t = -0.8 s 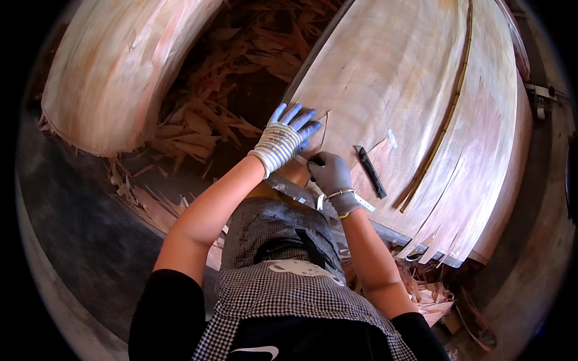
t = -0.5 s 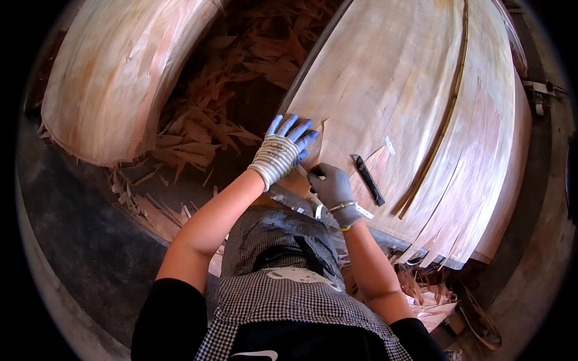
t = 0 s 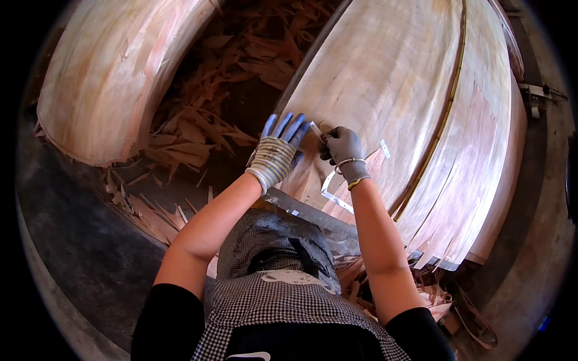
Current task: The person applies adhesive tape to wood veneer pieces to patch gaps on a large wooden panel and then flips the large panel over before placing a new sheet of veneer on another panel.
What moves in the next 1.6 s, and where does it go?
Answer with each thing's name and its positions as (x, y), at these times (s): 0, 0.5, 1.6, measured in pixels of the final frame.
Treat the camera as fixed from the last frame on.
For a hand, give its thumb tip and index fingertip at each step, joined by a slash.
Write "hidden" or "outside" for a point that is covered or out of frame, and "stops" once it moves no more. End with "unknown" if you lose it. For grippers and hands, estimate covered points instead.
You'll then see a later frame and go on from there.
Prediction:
long white adhesive tape strip: (327, 183) (339, 201) (279, 167)
short white tape piece: (315, 129) (329, 138) (318, 130)
left hand: (298, 152)/(307, 123) (307, 155)/(320, 134) (277, 193)/(270, 171)
right hand: (325, 134)/(324, 139) (345, 134)/(348, 134) (284, 168)/(290, 171)

